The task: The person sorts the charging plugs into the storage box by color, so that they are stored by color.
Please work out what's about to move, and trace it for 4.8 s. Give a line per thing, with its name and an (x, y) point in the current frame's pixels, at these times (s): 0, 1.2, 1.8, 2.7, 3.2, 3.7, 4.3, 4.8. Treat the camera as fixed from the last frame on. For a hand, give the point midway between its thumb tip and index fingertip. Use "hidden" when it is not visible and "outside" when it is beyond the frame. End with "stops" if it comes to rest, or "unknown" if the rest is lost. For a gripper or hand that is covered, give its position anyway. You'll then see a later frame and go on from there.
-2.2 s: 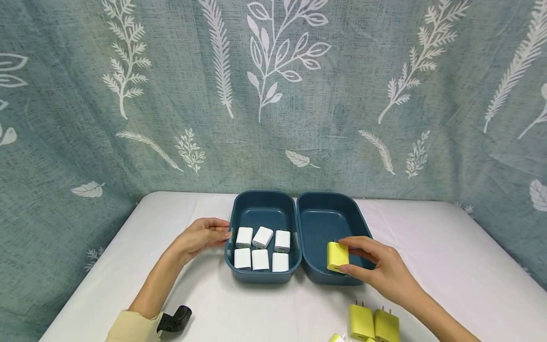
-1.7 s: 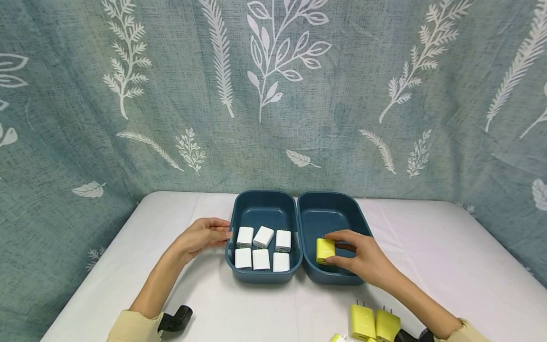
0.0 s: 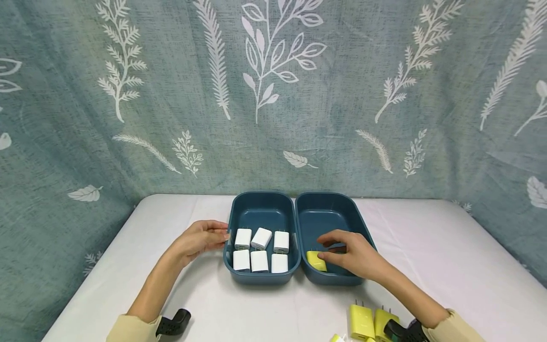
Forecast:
yellow charging plug: (385, 324) (385, 324) (385, 324) (386, 324) (385, 323) (385, 320) (379, 306) (373, 286)
right hand: (323, 245) (369, 264) (388, 287) (384, 318) (383, 315) (383, 311) (382, 297) (378, 279)

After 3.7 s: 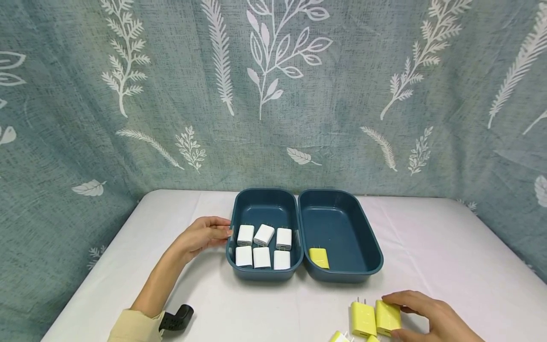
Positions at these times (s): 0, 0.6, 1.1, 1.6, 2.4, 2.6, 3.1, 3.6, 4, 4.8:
yellow charging plug: (388, 318) (382, 305) (376, 284) (371, 267) (345, 251) (342, 255) (338, 258) stops
right hand: (386, 309) (385, 296) (381, 277) (378, 262) (348, 245) (344, 250) (339, 255) (337, 246) (342, 242) (367, 258)

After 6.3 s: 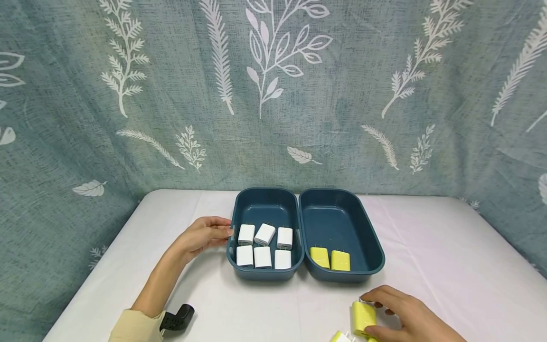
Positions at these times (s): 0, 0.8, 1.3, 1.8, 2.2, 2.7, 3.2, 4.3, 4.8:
yellow charging plug: (363, 318) (360, 317) (358, 316) (355, 307) (357, 307) (362, 303) (365, 277) (359, 253) (358, 256)
right hand: (363, 310) (355, 312) (351, 310) (351, 304) (354, 303) (362, 296) (370, 273) (360, 250) (358, 255)

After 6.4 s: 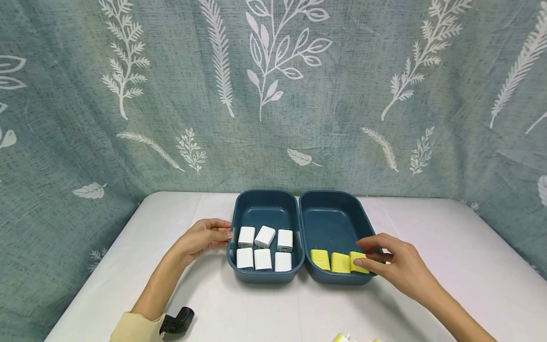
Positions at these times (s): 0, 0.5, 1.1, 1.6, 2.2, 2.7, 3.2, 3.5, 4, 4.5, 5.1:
yellow charging plug: (341, 338) (341, 338) (341, 338) (341, 338) (337, 339) (331, 340) (332, 340) (333, 339) (332, 333) (333, 328) (335, 317)
right hand: (360, 251) (371, 269) (360, 302) (355, 341) outside outside outside (334, 339) (335, 329) (336, 324) (339, 309)

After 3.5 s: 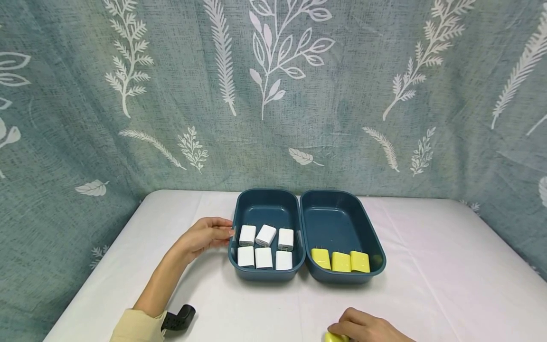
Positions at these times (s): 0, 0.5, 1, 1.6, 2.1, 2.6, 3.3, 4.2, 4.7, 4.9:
yellow charging plug: (334, 337) (333, 331) (334, 327) (336, 315) (342, 292) (345, 259) (336, 237) (320, 232) (316, 235) (314, 236)
right hand: (334, 337) (335, 328) (336, 322) (340, 308) (349, 288) (352, 256) (341, 233) (324, 227) (320, 229) (318, 229)

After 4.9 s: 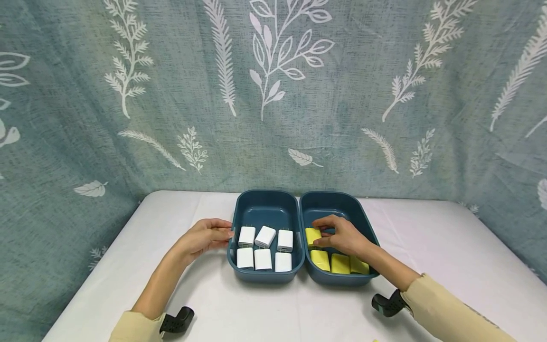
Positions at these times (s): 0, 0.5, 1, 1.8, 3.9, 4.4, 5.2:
right hand: (318, 230) (322, 227) (340, 233) (380, 311) (373, 339) (376, 338) (380, 328)

